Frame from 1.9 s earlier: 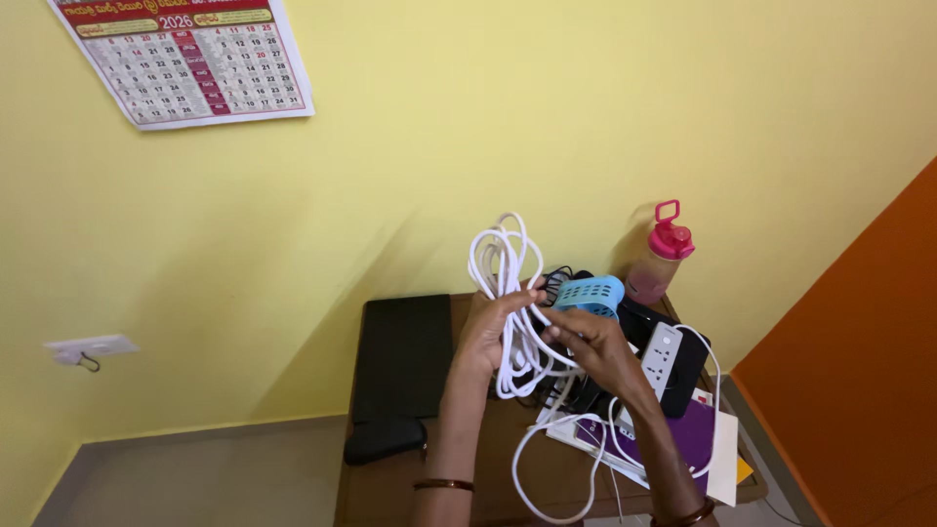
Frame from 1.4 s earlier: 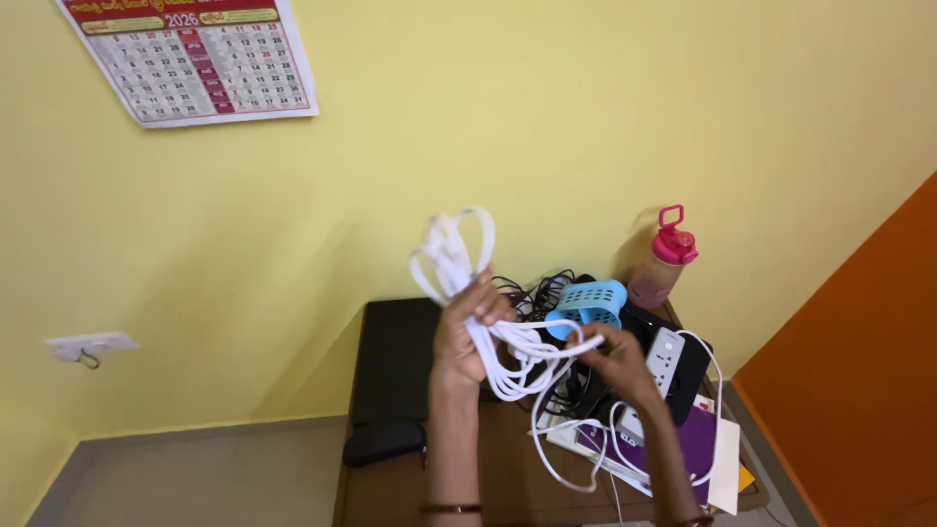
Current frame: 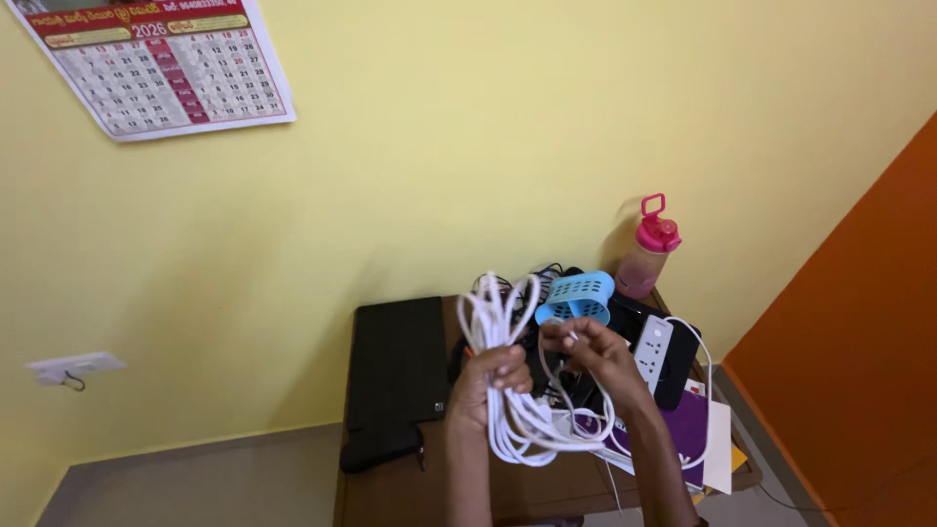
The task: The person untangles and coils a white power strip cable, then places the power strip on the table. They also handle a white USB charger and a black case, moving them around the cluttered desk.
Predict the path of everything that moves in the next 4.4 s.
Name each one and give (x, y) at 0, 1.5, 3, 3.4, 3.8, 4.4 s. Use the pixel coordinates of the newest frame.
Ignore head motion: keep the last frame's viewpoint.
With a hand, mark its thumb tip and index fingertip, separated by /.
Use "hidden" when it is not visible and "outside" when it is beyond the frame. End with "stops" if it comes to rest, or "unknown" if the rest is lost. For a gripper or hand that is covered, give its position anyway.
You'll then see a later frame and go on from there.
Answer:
white power strip cable: (509, 378) (519, 357) (499, 354) (524, 365) (539, 365) (502, 335)
left hand: (515, 348)/(515, 345) (532, 325)/(536, 322) (517, 332)/(517, 318) (545, 355)/(545, 339) (571, 369)/(560, 337) (529, 326)/(527, 328)
right hand: (570, 336)/(560, 327) (544, 402)/(549, 379) (581, 393)/(562, 385) (578, 341)/(572, 328) (574, 317)/(570, 304) (604, 315)/(597, 299)

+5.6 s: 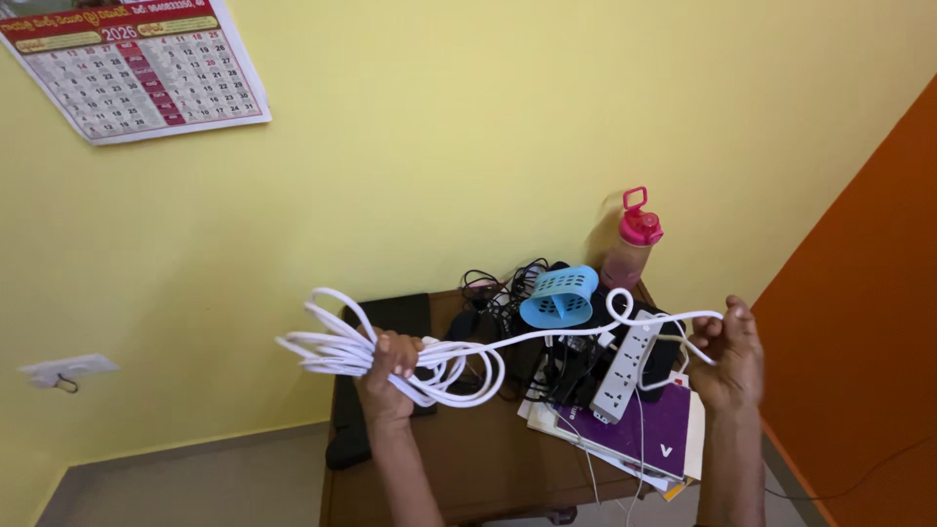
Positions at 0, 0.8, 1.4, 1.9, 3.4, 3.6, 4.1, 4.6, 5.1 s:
white power strip cable: (395, 359) (406, 338) (413, 340) (390, 353) (520, 354) (510, 342) (519, 342) (543, 340) (547, 375)
left hand: (389, 339)/(388, 347) (386, 313)/(399, 339) (395, 318)/(407, 334) (341, 341)/(355, 348) (541, 335)/(530, 323) (533, 336)/(519, 317) (537, 345)/(528, 331) (541, 364)/(538, 347) (552, 396)/(543, 369)
right hand: (736, 305)/(729, 303) (635, 328)/(630, 311) (601, 324)/(607, 316) (648, 308)/(638, 297) (562, 327)/(556, 318) (564, 327)/(558, 318) (552, 338)/(552, 314) (539, 342)/(552, 313) (552, 340)/(558, 320)

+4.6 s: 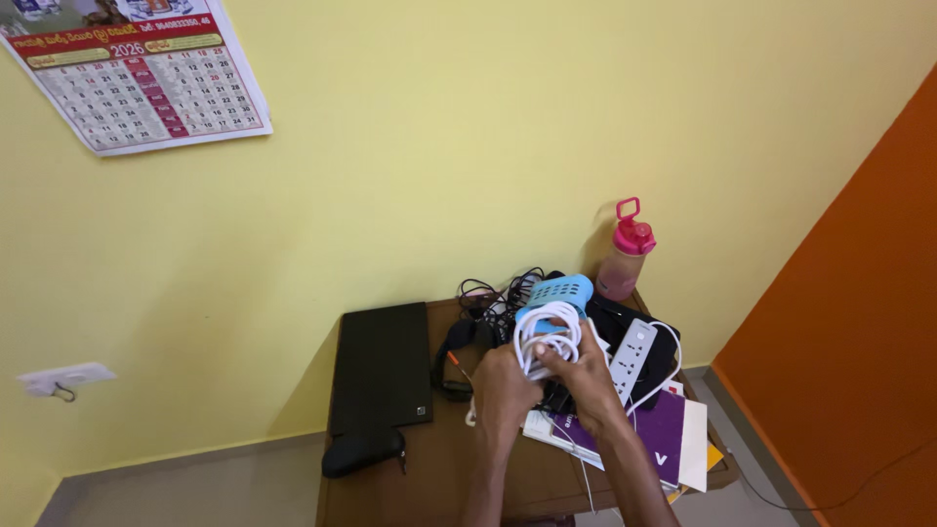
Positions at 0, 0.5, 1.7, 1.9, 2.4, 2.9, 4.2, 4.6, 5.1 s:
white power strip cable: (539, 348) (542, 383) (519, 398) (509, 399) (521, 374) (519, 372) (482, 351) (488, 372) (527, 375)
left hand: (536, 373)/(534, 356) (548, 404)/(538, 377) (527, 421)/(530, 408) (524, 416)/(516, 410) (536, 352)/(533, 353) (533, 356)/(545, 351) (438, 313)/(446, 335) (455, 316)/(460, 325) (559, 352)/(550, 348)
right hand: (535, 350)/(547, 323) (548, 349)/(554, 329) (612, 329)/(606, 325) (605, 330)/(600, 317) (577, 384)/(564, 384) (568, 393)/(557, 399) (613, 394)/(632, 370) (647, 353)/(631, 355) (615, 334)/(604, 326)

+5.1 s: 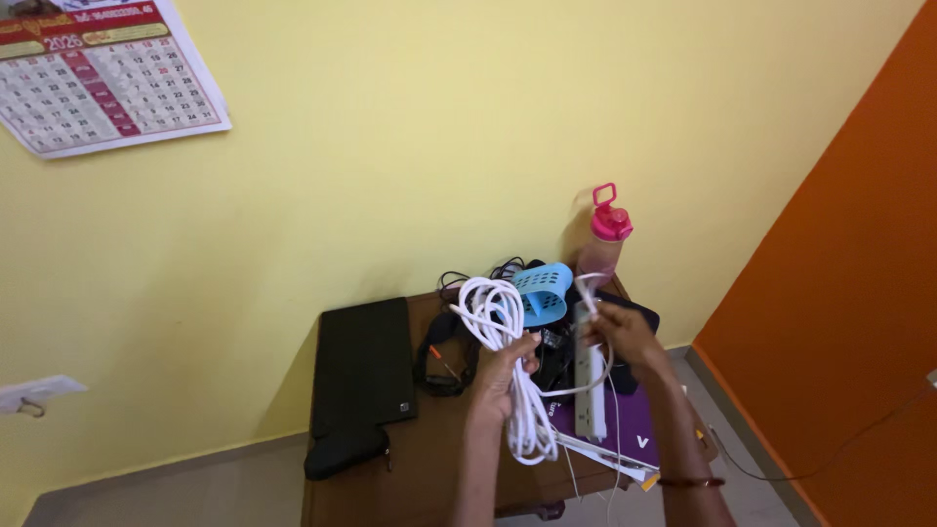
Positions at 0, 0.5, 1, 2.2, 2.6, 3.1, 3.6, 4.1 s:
white power strip: (589, 372) (603, 422) (642, 396) (490, 343) hidden hidden (403, 369) (412, 350)
white power strip cable: (509, 363) (537, 363) (541, 316) (433, 295) (467, 325) (488, 337) (466, 320) (440, 316)
left hand: (539, 338)/(530, 335) (553, 331)/(552, 331) (568, 303)/(562, 292) (470, 307)/(466, 285) (501, 325)/(497, 311) (525, 347)/(517, 317) (497, 316)/(490, 292) (462, 317)/(471, 287)
right hand: (595, 318)/(584, 310) (565, 350)/(560, 342) (594, 327)/(577, 328) (561, 303)/(555, 311) (558, 286)/(544, 268) (524, 289)/(512, 269) (489, 314)/(491, 291) (545, 315)/(544, 303)

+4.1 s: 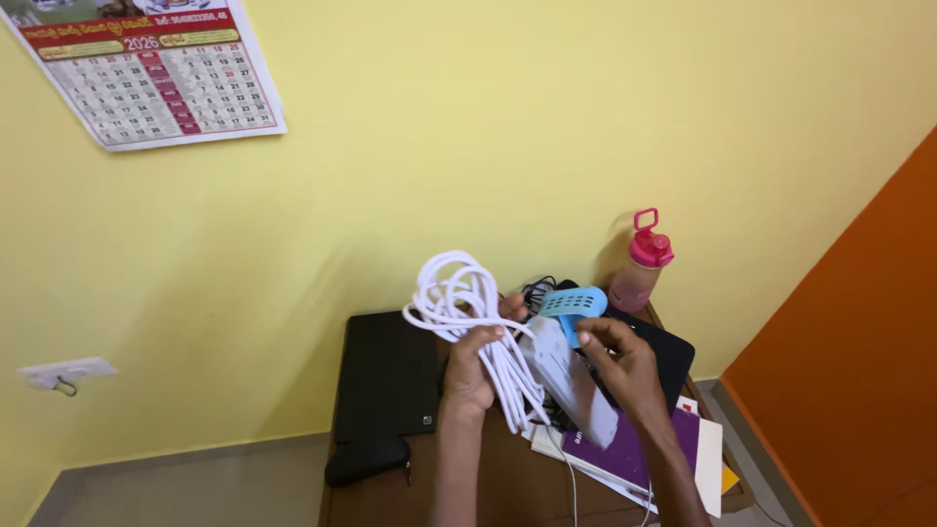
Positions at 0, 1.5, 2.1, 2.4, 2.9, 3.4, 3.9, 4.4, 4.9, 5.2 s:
white power strip: (568, 381) (550, 334) (568, 329) (559, 328) (532, 354) (492, 391) (516, 383) (615, 418) (622, 360) (580, 380)
white power strip cable: (476, 331) (464, 402) (443, 385) (452, 379) (447, 373) (433, 378) (451, 352) (409, 353) (467, 385) (462, 367)
left hand: (498, 334)/(508, 304) (479, 429)/(484, 355) (419, 360)/(424, 339) (460, 361)/(466, 352) (472, 359)/(480, 346) (420, 359)/(437, 345) (475, 333)/(483, 326) (403, 334)/(404, 309) (464, 355)/(486, 334) (462, 337)/(477, 317)
right hand: (581, 339)/(579, 326) (567, 322)/(533, 312) (554, 338)/(553, 310) (547, 329)/(542, 310) (520, 368)/(513, 366) (590, 410)/(580, 383) (499, 419)/(529, 332) (633, 464)/(613, 378) (627, 372)/(596, 326) (569, 386)/(556, 334)

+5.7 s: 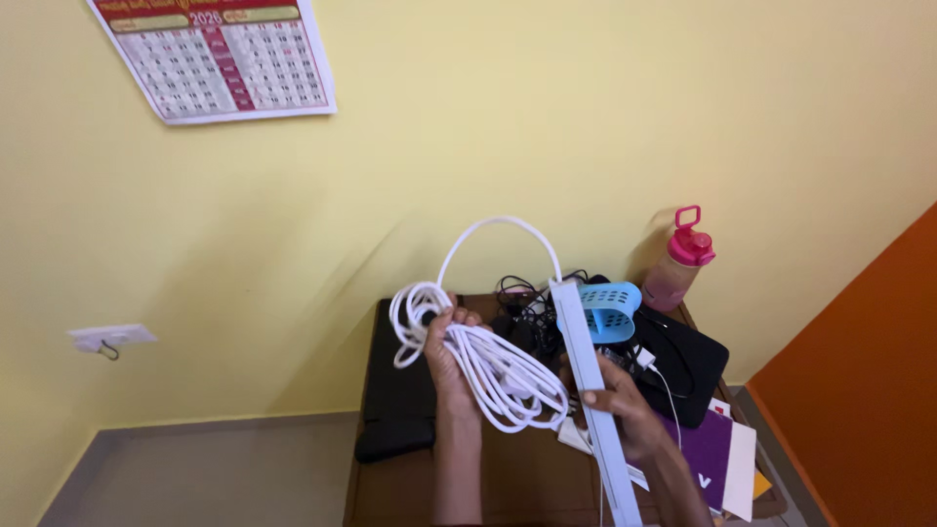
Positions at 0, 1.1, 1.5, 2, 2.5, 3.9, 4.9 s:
white power strip: (594, 401) (575, 370) (569, 394) (563, 386) (553, 411) (552, 422) (506, 439)
white power strip cable: (471, 354) (457, 340) (452, 343) (511, 370) (507, 383) (503, 385) (498, 367)
left hand: (446, 308)/(452, 296) (491, 329)/(452, 286) (482, 317)/(466, 311) (535, 342)/(533, 343) (524, 359)/(536, 361) (530, 382)/(539, 372) (498, 366)/(492, 358)
right hand: (586, 396)/(565, 359) (552, 363)/(577, 338) (545, 398)/(564, 344) (538, 366)/(543, 332) (538, 368)/(553, 345) (542, 422)/(545, 400) (496, 458)/(497, 400)

